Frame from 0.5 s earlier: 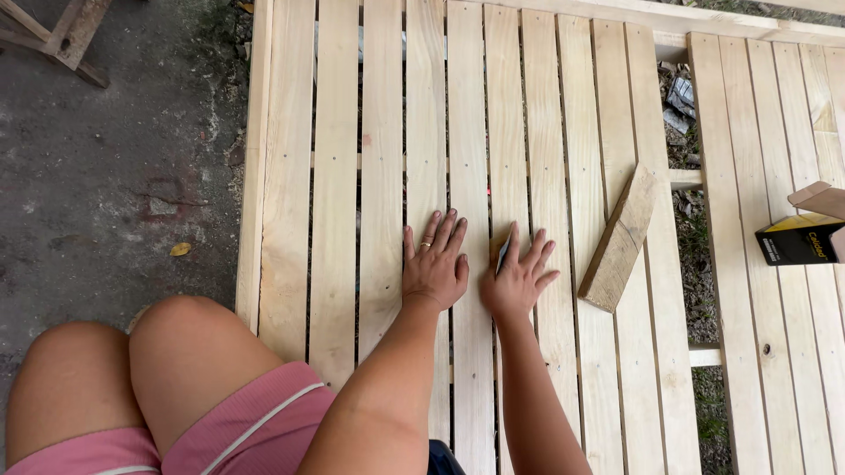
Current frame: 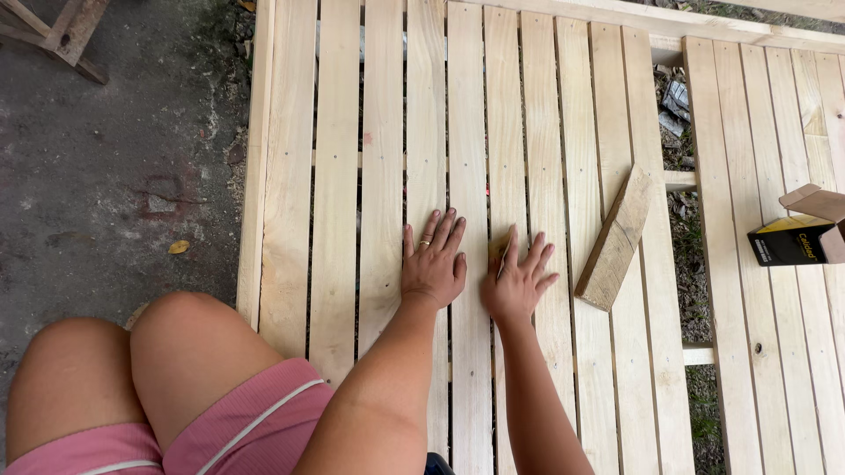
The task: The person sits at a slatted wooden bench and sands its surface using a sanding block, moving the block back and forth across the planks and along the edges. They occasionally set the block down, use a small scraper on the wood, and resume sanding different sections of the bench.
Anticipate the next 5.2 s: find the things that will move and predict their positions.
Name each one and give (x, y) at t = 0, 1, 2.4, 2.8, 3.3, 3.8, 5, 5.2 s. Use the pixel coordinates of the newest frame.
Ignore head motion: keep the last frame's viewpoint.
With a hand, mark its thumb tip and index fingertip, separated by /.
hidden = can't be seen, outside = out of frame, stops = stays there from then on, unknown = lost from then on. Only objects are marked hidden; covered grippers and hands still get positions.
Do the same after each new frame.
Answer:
yellow sandpaper sheet: (502, 257) (504, 315) (505, 167) (503, 305) (501, 110) (487, 316) (495, 190) (497, 101)
left hand: (460, 257)/(461, 220) (461, 258)/(463, 220) (449, 253)/(445, 218) (448, 255)/(444, 220) (445, 264)/(441, 227) (407, 228)/(394, 188) (404, 229)/(388, 190) (403, 229)/(387, 190)
right hand: (496, 276)/(516, 234) (502, 316)/(518, 279) (478, 181)/(505, 153) (480, 323)/(504, 290) (476, 121)/(500, 94) (458, 340)/(481, 305) (469, 205)/(493, 176) (469, 105)/(494, 80)

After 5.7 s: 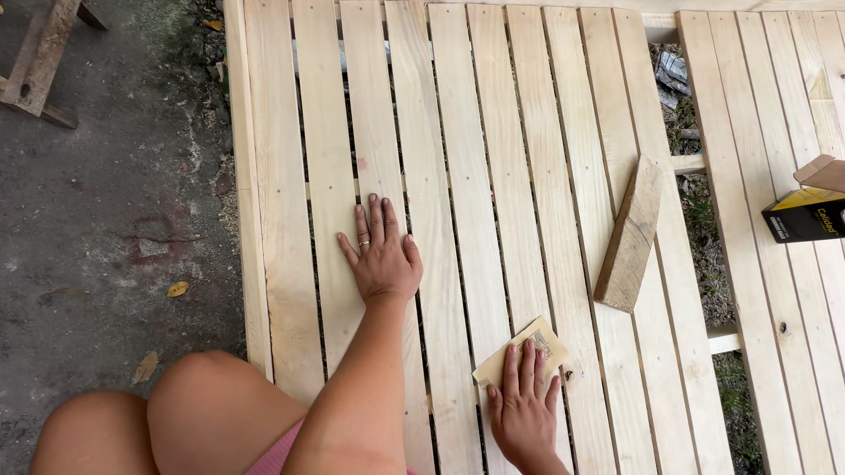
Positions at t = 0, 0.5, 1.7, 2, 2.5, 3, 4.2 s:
yellow sandpaper sheet: (522, 356) (480, 89) (448, 100) (491, 313) (473, 80) (511, 324) (524, 226)
left hand: (404, 239)/(383, 201) (407, 245)/(385, 206) (411, 245)/(390, 207) (408, 240)/(389, 202) (407, 247)/(389, 209) (404, 241)/(387, 204) (446, 246)/(441, 208)
right hand: (494, 382)/(515, 342) (449, 98)/(470, 65) (425, 122)/(435, 86) (466, 345)/(481, 302) (446, 98)/(458, 62) (485, 353)/(502, 313) (511, 273)/(536, 238)

